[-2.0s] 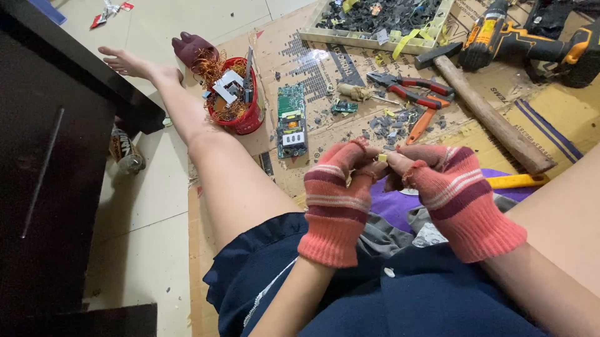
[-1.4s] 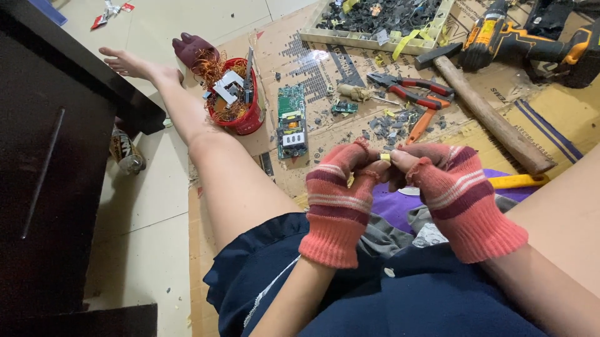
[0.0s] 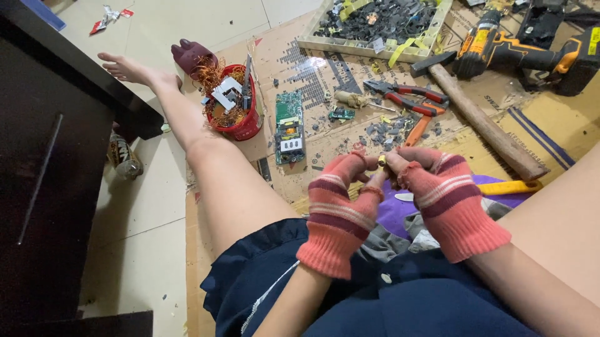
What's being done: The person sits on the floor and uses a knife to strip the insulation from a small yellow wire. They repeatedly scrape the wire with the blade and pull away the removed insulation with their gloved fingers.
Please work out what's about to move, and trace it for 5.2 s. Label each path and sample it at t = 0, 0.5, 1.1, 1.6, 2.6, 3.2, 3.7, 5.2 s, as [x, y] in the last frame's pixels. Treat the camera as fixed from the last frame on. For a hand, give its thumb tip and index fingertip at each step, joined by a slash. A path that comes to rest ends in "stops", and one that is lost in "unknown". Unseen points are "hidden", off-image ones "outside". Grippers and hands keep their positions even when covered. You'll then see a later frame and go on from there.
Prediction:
yellow-handled knife: [482, 189] [482, 189] [456, 172] [344, 164] [360, 173] [348, 180] [342, 171] [337, 164]
small yellow insulated wire piece: [382, 161] [363, 161] [344, 160] [344, 155] [366, 155] [361, 152] hidden hidden
left hand: [379, 179]/[381, 166] [377, 165]/[374, 161] [344, 161]/[350, 154] [339, 151]/[347, 147] [365, 151]/[361, 147] [367, 154]/[365, 148] [365, 152]/[364, 145] [359, 167]/[359, 158]
right hand: [395, 161]/[387, 161] [399, 161]/[401, 143] [477, 184]/[481, 178] [375, 152]/[362, 146] [385, 152]/[374, 143] [378, 160]/[366, 178] [377, 158]/[357, 155] [369, 161]/[355, 135]

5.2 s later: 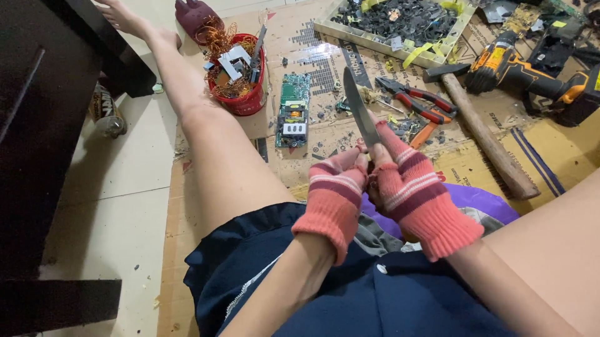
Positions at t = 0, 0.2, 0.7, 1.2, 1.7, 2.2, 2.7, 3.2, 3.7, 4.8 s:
yellow-handled knife: [374, 145] [375, 152] [376, 149] [379, 151] [384, 148] [383, 151] [388, 148] [388, 154] [387, 154] hidden
small yellow insulated wire piece: hidden hidden hidden [371, 156] [375, 153] [374, 152] [379, 154] [379, 154] hidden [357, 153]
left hand: [365, 160]/[364, 152] [361, 157]/[364, 149] [364, 156]/[369, 148] [366, 156]/[368, 151] [369, 156]/[372, 149] [372, 157]/[376, 150] [376, 158]/[380, 148] [375, 156]/[380, 149] [374, 165]/[373, 156] [354, 147]/[365, 150]
right hand: [379, 155]/[367, 127] [377, 158]/[360, 148] [377, 151]/[359, 140] [382, 156]/[365, 137] [384, 150]/[374, 122] [383, 155]/[366, 137] [389, 149]/[372, 134] [386, 158]/[369, 147] [386, 156]/[380, 132] [436, 154]/[434, 145]

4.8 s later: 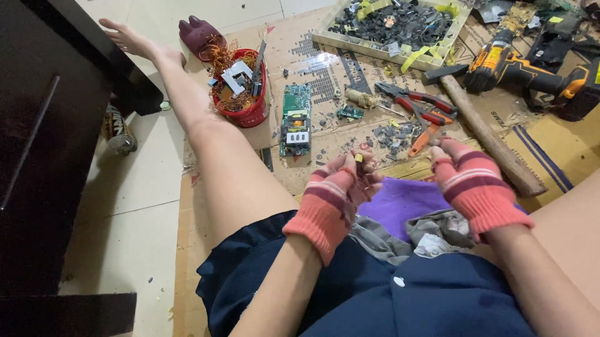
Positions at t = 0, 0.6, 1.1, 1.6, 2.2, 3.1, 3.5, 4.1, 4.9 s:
yellow-handled knife: hidden [433, 163] [390, 148] stops
small yellow insulated wire piece: [359, 158] [375, 159] [383, 163] [383, 167] [379, 169] [380, 167] [381, 171] [377, 164] [384, 163]
left hand: [355, 152]/[367, 155] [363, 145]/[383, 165] [373, 151]/[389, 168] [375, 159]/[383, 182] [369, 151]/[385, 171] [372, 153]/[382, 170] [372, 158]/[380, 181] [368, 148]/[382, 168] [374, 154]/[389, 169]
right hand: [440, 154]/[437, 144] [436, 181]/[440, 161] [403, 164]/[387, 152] [388, 180]/[388, 174] [387, 175]/[388, 174] [390, 171]/[388, 175] [388, 169]/[385, 171] [384, 172]/[376, 172] [397, 163]/[388, 157]

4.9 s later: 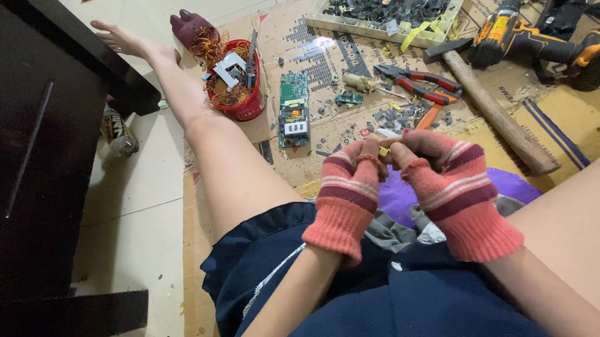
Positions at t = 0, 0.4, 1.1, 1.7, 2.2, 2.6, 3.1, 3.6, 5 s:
left hand: [373, 142]/[389, 158] [381, 148]/[392, 162] [381, 142]/[393, 150] [384, 150]/[389, 150] [382, 152]/[389, 152] [384, 163]/[386, 156] [379, 151]/[390, 158] [375, 147]/[386, 152] [376, 165]/[378, 166]
right hand: [397, 151]/[388, 144] [400, 156]/[394, 150] [404, 151]/[399, 143] [398, 151]/[400, 156] [398, 157]/[397, 155] [397, 167]/[401, 163] [402, 157]/[401, 152] [402, 153]/[402, 130] [390, 171]/[393, 161]

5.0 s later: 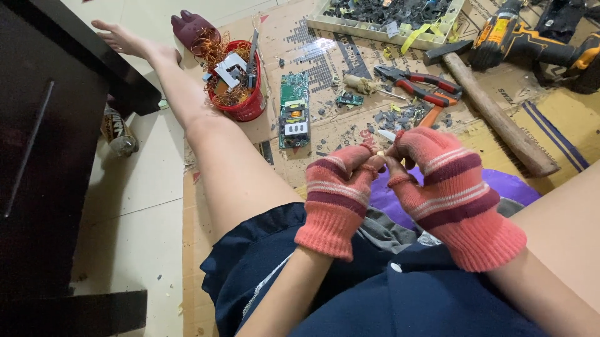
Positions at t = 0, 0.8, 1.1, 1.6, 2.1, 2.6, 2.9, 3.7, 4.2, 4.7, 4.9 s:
yellow-handled knife: [390, 136] [390, 136] [430, 164] [407, 148] [413, 135] [405, 133] [430, 118] [441, 149] [428, 153] [423, 147] [443, 136]
small yellow insulated wire piece: [381, 154] [376, 148] [370, 140] [346, 130] [346, 136] [369, 149] [370, 149] [367, 141] [370, 144] [372, 144] [377, 144]
left hand: [376, 164]/[378, 165] [370, 152]/[386, 156] [365, 142]/[376, 136] [342, 122]/[351, 124] [337, 128]/[345, 127] [363, 146]/[377, 141] [374, 150]/[377, 144] [364, 147]/[368, 136] [372, 147]/[374, 138] [378, 147]/[377, 142] [380, 149]/[375, 143]
right hand: [389, 170]/[393, 160] [417, 138]/[417, 142] [436, 165]/[444, 154] [407, 162]/[407, 144] [410, 155]/[410, 141] [405, 154]/[400, 141] [426, 148]/[412, 139] [411, 139]/[382, 149] [413, 143]/[388, 135] [410, 133]/[374, 138] [392, 161]/[385, 134]

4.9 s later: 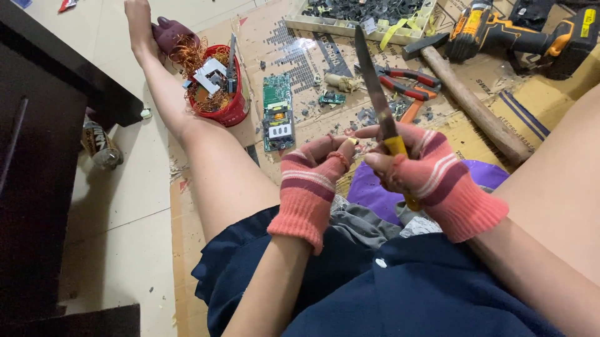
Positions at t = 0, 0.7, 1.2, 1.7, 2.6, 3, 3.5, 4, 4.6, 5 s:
yellow-handled knife: [389, 129] [403, 124] [400, 136] [417, 122] [430, 117] [365, 158] [367, 154] [373, 151] [363, 152] [364, 156]
small yellow insulated wire piece: [353, 140] [364, 147] [372, 143] [367, 141] [361, 144] [359, 144] [356, 144] [353, 144] [350, 145] [353, 151]
left hand: [356, 145]/[352, 140] [364, 157]/[365, 150] [371, 148]/[371, 134] [363, 151]/[367, 140] [357, 154]/[362, 143] [347, 156]/[354, 140] [350, 149]/[357, 143] [351, 151]/[357, 143] [349, 153]/[353, 150] [349, 160]/[353, 162]
right hand: [368, 157]/[360, 130] [362, 149]/[366, 147] [382, 139]/[372, 148] [381, 140]/[386, 141] [401, 133]/[395, 133] [374, 153]/[349, 125] [378, 143]/[344, 134] [386, 134]/[354, 145] [374, 139]/[358, 166] [373, 140]/[361, 169]

